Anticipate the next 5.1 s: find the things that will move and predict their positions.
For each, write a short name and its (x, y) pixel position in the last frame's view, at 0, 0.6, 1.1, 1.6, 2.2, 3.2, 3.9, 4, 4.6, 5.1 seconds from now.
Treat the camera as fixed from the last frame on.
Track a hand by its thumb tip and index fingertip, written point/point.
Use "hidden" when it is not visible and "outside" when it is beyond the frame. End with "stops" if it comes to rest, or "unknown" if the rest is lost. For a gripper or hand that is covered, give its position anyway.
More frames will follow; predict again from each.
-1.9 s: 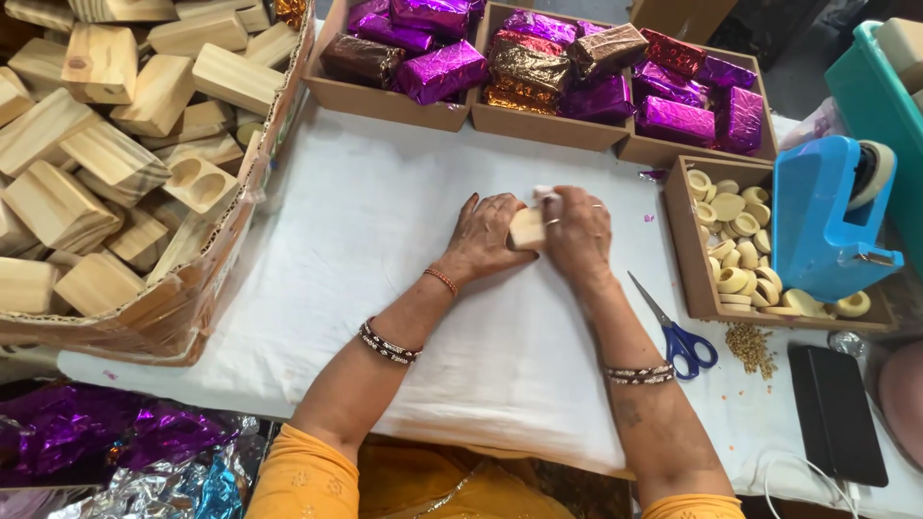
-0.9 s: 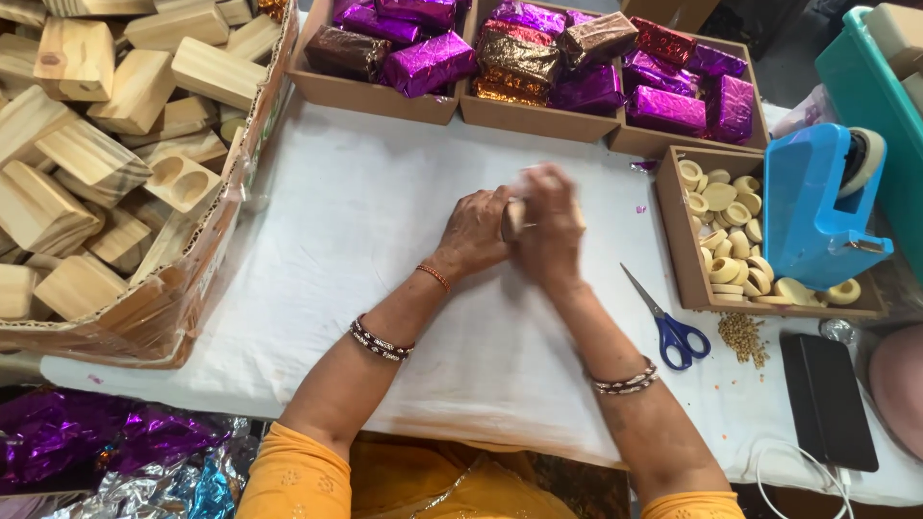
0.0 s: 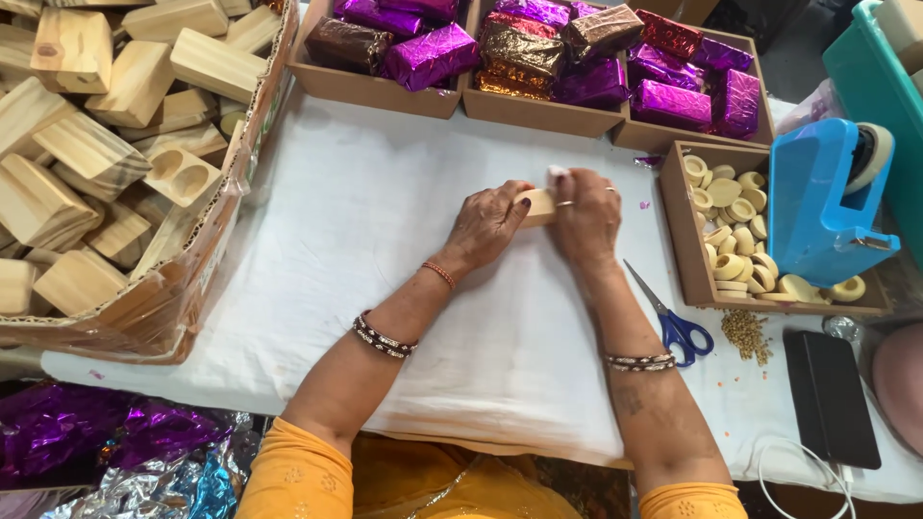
rectangular wooden block: (539, 206) (534, 210) (566, 206) (549, 221) (544, 211) hidden (567, 216) (571, 212) (530, 207) (541, 210)
small white cloth: (558, 176) (529, 185) (496, 201) (602, 172) (587, 173) (496, 194) (488, 171) (485, 197) (557, 156) (568, 175)
left hand: (531, 206)/(527, 192) (523, 231)/(521, 207) (516, 233)/(518, 214) (537, 219)/(531, 196) (542, 241)/(531, 187) (521, 203)/(519, 205) (526, 235)/(523, 215) (526, 227)/(525, 211) (531, 211)/(514, 203) (539, 234)/(522, 185)
right hand: (563, 177)/(566, 176) (538, 187)/(541, 178) (519, 202)/(521, 187) (599, 171)/(598, 173) (585, 175)/(588, 171) (525, 196)/(525, 183) (525, 207)/(531, 182) (513, 208)/(512, 188) (546, 191)/(552, 173) (592, 180)/(592, 168)

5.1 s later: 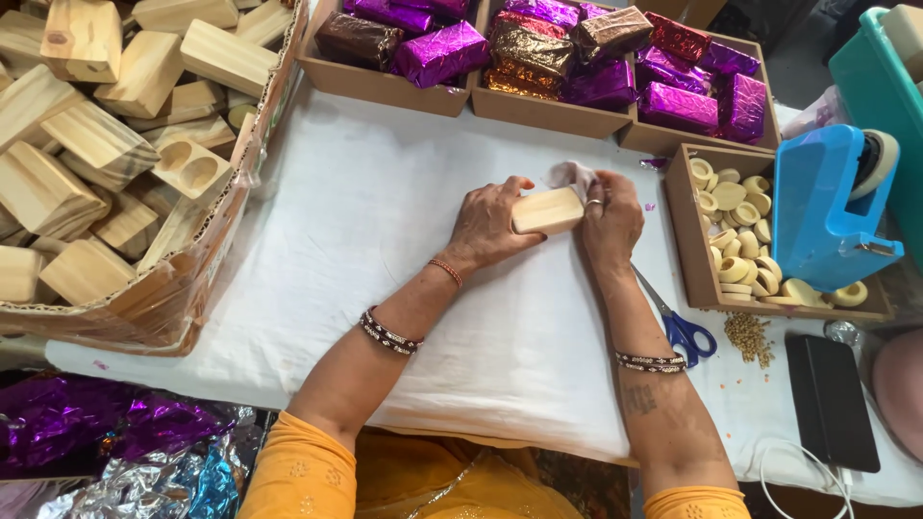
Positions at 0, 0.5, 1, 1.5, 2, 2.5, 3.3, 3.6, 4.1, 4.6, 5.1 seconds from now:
rectangular wooden block: (548, 211) (533, 210) (542, 216) (556, 210) (534, 215) (528, 214) (544, 211) (549, 210) (535, 211) (565, 202) (548, 210)
small white cloth: (575, 176) (524, 178) (546, 153) (579, 171) (515, 183) (519, 164) (493, 192) (594, 157) (536, 167) (496, 171) (595, 171)
left hand: (545, 235)/(529, 185) (535, 213)/(526, 199) (537, 236)/(530, 213) (544, 237)/(533, 202) (532, 232)/(530, 205) (529, 209)/(519, 205) (530, 234)/(524, 199) (546, 233)/(531, 192) (525, 195)/(522, 195) (527, 225)/(521, 205) (545, 226)/(533, 191)
right hand: (599, 182)/(599, 170) (552, 190)/(550, 182) (559, 192)/(570, 177) (601, 181)/(596, 184) (541, 197)/(538, 181) (543, 207)/(550, 172) (526, 204)/(524, 177) (597, 179)/(601, 171) (557, 188)/(559, 183) (516, 212)/(514, 186) (606, 176)/(604, 167)

